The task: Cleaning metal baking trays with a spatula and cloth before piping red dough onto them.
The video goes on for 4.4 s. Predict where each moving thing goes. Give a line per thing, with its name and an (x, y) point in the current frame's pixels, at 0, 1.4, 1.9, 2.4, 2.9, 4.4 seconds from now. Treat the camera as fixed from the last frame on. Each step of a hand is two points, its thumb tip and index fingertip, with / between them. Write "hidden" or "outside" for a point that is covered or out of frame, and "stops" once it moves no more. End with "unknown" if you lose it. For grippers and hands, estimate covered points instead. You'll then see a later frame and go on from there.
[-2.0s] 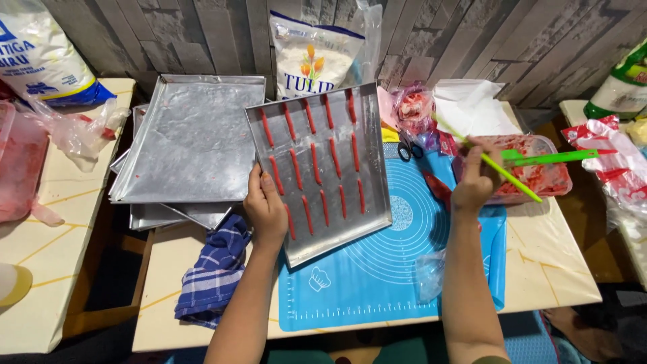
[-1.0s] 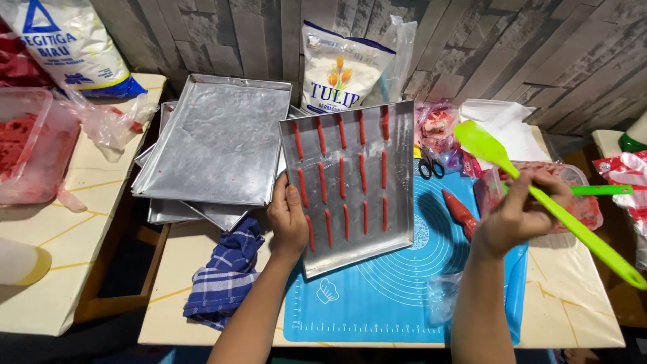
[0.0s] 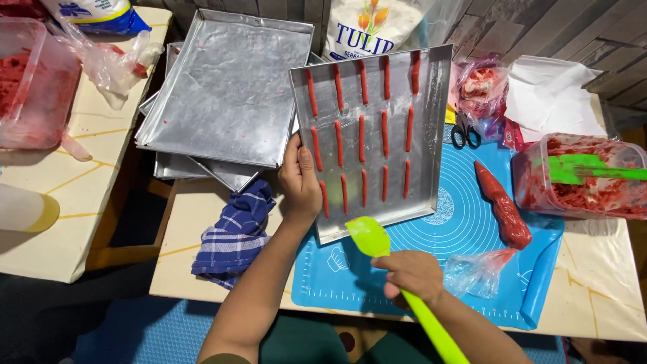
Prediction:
metal tray with red dough strips: (370, 142) (372, 142) (377, 144) (383, 146) (385, 145) (396, 196)
lime green spatula: (409, 295) (416, 288) (449, 275) (419, 248) (389, 245) (576, 193)
left hand: (304, 152)/(308, 135) (303, 155)/(311, 139) (304, 158)/(311, 140) (309, 163)/(312, 143) (307, 163)/(314, 143) (337, 157)/(340, 145)
right hand: (385, 295)/(389, 283) (385, 280)/(391, 264) (426, 271)/(425, 252) (377, 230)/(383, 208) (349, 220)/(357, 202) (575, 174)/(574, 162)

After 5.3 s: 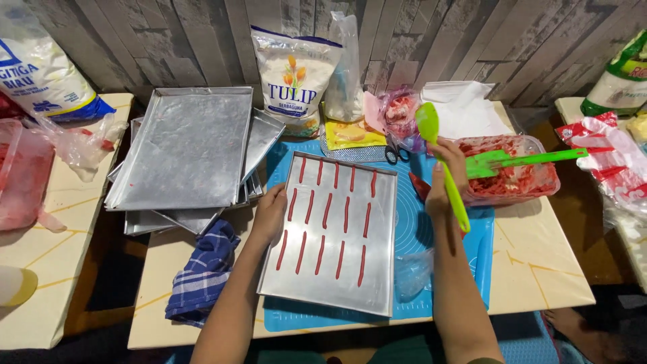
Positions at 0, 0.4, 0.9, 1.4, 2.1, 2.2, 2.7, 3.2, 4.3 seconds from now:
metal tray with red dough strips: (332, 231) (334, 231) (319, 264) (306, 285) (302, 291) (325, 284) (425, 288) (395, 281) (511, 269)
lime green spatula: (444, 167) (408, 130) (398, 138) stops
piping bag of red dough: (423, 190) (423, 190) (423, 190) (440, 210) (333, 155) stops
left hand: (284, 190)/(289, 183) (285, 192)/(289, 184) (258, 230)/(258, 213) (241, 261)/(239, 240) (223, 276)/(221, 251) (248, 261)/(252, 238) (382, 240)/(385, 229) (346, 225)/(358, 224) (468, 158)/(449, 143)
right hand: (441, 160)/(430, 147) (399, 137)/(394, 118) (447, 183)/(432, 172) (433, 201)/(435, 200) (377, 188)/(370, 185) (394, 222)/(378, 217) (501, 291)/(490, 281) (461, 291)/(461, 270) (551, 325)/(570, 318)

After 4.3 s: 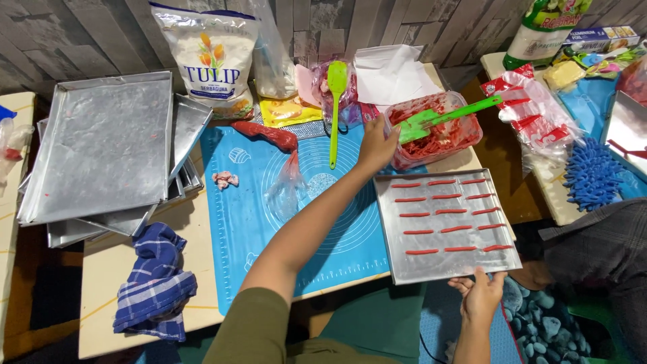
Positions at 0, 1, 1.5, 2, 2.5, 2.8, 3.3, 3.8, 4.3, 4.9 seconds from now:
metal tray with red dough strips: (445, 224) (449, 211) stops
piping bag of red dough: (274, 136) (274, 136) (274, 136) (272, 136) (270, 137) (279, 139) (275, 143) (299, 125) stops
blue checked cloth: (155, 283) (155, 283) (155, 283) (155, 283) (155, 283) (163, 274) (159, 271) (152, 271) (151, 277) (225, 173)
small clump of pink dough scraps: (225, 180) (225, 180) (225, 180) (244, 181) (247, 183) (247, 183) (247, 183) (247, 183) (255, 170) (288, 140)
left hand: (398, 126)/(382, 112) (327, 177)/(327, 176) (237, 185)/(219, 164) (235, 177)/(233, 169) (109, 250)/(83, 246) (164, 273)/(131, 263) (128, 285)/(137, 283) (135, 286)/(134, 267) (157, 284)/(133, 264) (241, 166)/(237, 144)
right hand: (480, 267)/(496, 258) (519, 261)/(541, 251) (311, 152)/(300, 143) (292, 151)/(286, 142) (289, 160)/(275, 149) (302, 157)/(289, 146) (275, 138)/(285, 144) (283, 141)/(287, 121) (249, 173)/(250, 169) (282, 138)/(285, 136)

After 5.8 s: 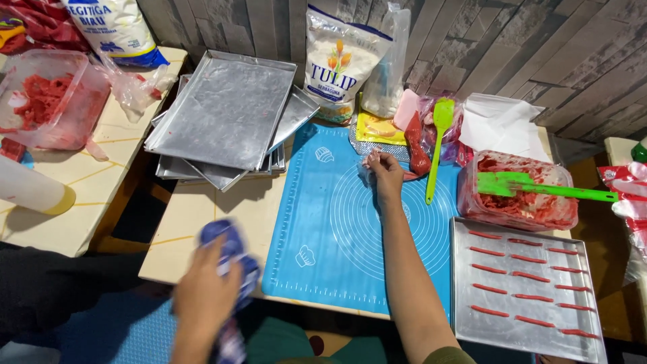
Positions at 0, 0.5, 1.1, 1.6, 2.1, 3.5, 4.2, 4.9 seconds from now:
blue checked cloth: (231, 268) (335, 177) (198, 279) (237, 253) (204, 251) (204, 251) (204, 251) (243, 238)
small clump of pink dough scraps: (375, 158) (387, 156) (383, 156) (401, 141) (402, 146) hidden hidden hidden
empty metal baking tray: (226, 109) (226, 109) (226, 109) (226, 109) (226, 109) (310, 221) (358, 228) (355, 235)
left hand: (235, 260)/(222, 237) (354, 164)/(355, 149) (206, 275)/(196, 254) (241, 239)/(234, 238) (223, 222)/(203, 196) (365, 310)/(366, 321) (397, 322)/(401, 281) (229, 259)/(231, 224)
right hand: (370, 156)/(373, 155) (384, 152)/(385, 154) (383, 154)/(384, 154) (398, 152)/(413, 138) (383, 167)/(383, 162) (412, 157)/(413, 149) (411, 163)/(412, 154) (433, 156)/(427, 147)

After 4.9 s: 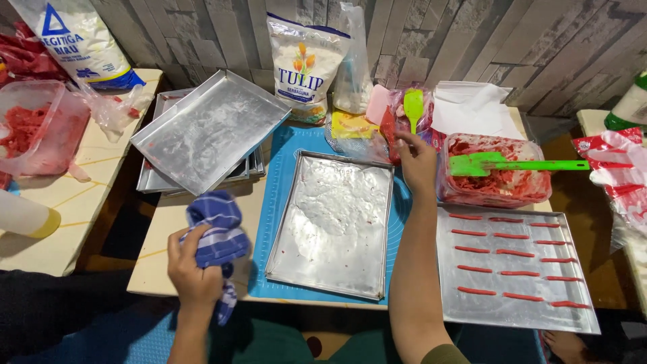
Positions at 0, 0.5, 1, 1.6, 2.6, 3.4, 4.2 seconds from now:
blue checked cloth: (218, 238) (373, 162) (364, 187) (347, 184) (347, 189) (404, 204) (379, 211)
empty metal baking tray: (334, 224) (334, 224) (333, 226) (337, 227) (341, 225) stops
left hand: (207, 260)/(206, 226) (326, 166)/(325, 126) (298, 158)/(303, 143) (293, 160)/(303, 144) (291, 154)/(300, 147) (331, 186)/(328, 159) (312, 181)/(327, 153)
right hand: (401, 143)/(394, 134) (377, 156)/(383, 129) (332, 182)/(336, 166) (314, 177)/(307, 165) (300, 181)/(301, 178) (384, 177)/(385, 169) (339, 202)/(332, 199)

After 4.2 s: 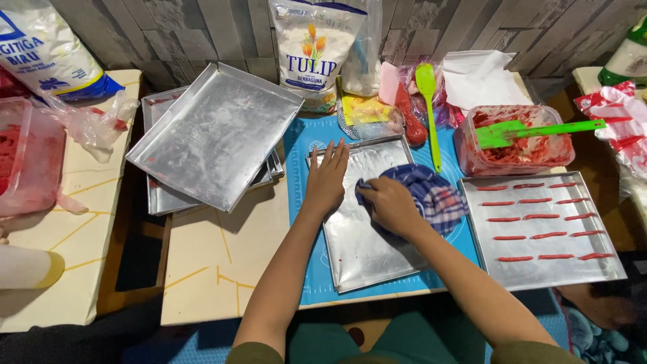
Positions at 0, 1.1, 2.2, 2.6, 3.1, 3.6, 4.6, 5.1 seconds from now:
blue checked cloth: (417, 199) (440, 237) (374, 179) (365, 179) (380, 217) (382, 230) (419, 236) (394, 238)
left hand: (335, 177)/(349, 145) (347, 170)/(348, 149) (307, 162)/(300, 132) (306, 163)/(298, 129) (308, 165)/(320, 139) (335, 168)/(352, 151) stops
right hand: (369, 195)/(361, 193) (407, 241)/(398, 239) (335, 161)/(330, 157) (324, 171)/(316, 171) (335, 235)/(331, 237) (338, 266)/(336, 268) (382, 246)/(375, 244) (348, 248)/(343, 245)

